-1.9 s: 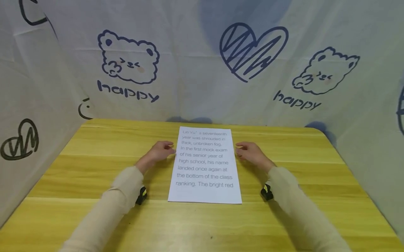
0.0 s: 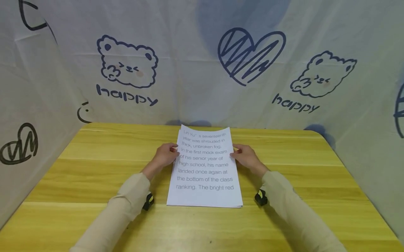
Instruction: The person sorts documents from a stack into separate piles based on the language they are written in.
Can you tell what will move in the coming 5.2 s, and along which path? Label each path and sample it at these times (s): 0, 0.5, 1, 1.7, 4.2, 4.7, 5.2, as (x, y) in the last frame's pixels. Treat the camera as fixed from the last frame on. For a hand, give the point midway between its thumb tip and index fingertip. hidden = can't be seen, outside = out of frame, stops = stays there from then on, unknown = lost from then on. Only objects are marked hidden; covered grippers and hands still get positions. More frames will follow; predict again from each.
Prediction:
white sheet with English text: (205, 164) (204, 162) (200, 157) (177, 151) (132, 162) stops
left hand: (178, 148) (176, 147) (170, 142) (150, 138) unknown
right hand: (228, 148) (230, 147) (228, 144) (208, 138) (166, 146) (163, 149) (164, 144)

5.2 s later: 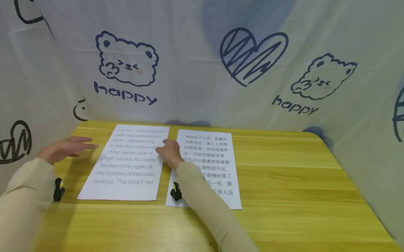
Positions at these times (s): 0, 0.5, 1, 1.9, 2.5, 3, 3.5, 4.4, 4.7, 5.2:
right hand: (163, 144) (172, 135) (199, 130) (227, 143) (229, 149) (225, 150) (223, 148) (226, 143) stops

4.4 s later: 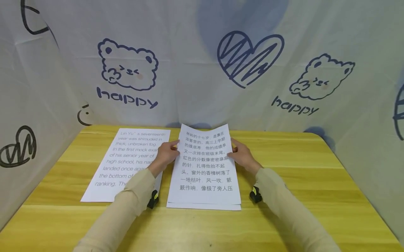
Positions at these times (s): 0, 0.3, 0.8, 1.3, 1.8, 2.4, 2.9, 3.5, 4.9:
white sheet with Chinese text: (205, 165) (204, 164) (204, 165) (205, 164) (205, 164) (207, 155) (219, 155) (242, 158) (276, 168)
left hand: (179, 145) (178, 145) (178, 146) (180, 147) (179, 146) (176, 141) (187, 144) (210, 146) (245, 156)
right hand: (226, 145) (226, 145) (226, 145) (226, 146) (227, 144) (231, 140) (240, 140) (262, 142) (292, 151)

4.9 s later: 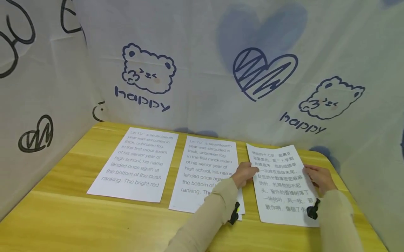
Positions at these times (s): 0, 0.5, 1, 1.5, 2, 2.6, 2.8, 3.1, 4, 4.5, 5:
left hand: (250, 166) (251, 165) (254, 163) (234, 154) (211, 153) (190, 152) (187, 157) (186, 161) (186, 155) (185, 154) (183, 152)
right hand: (298, 165) (301, 168) (301, 168) (274, 159) (249, 157) (238, 162) (237, 163) (235, 164) (235, 161) stops

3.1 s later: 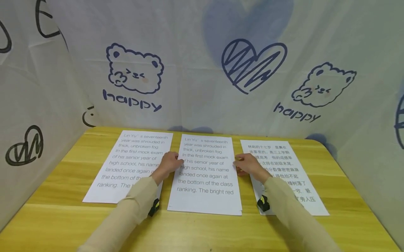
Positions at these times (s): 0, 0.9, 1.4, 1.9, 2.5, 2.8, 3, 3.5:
white sheet with English text: (206, 170) (207, 169) (208, 167) (207, 163) (201, 160) (193, 159) (185, 159) (168, 159)
left hand: (182, 160) (182, 154) (181, 153) (178, 151) (172, 150) (165, 150) (158, 149) (142, 149)
right hand: (232, 158) (231, 156) (233, 155) (233, 154) (228, 151) (221, 149) (213, 149) (197, 149)

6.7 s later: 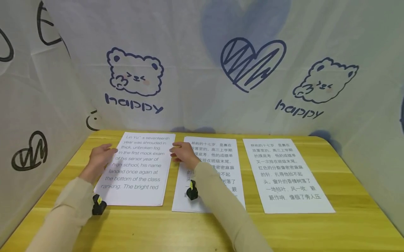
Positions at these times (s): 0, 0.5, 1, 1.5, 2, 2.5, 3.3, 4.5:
white sheet with Chinese text: (210, 172) (210, 172) (210, 172) (210, 172) (209, 173) (208, 173) (208, 172) (217, 162)
right hand: (172, 146) (190, 143) (221, 148) (232, 154) (235, 161) (233, 157) (230, 152) (240, 145)

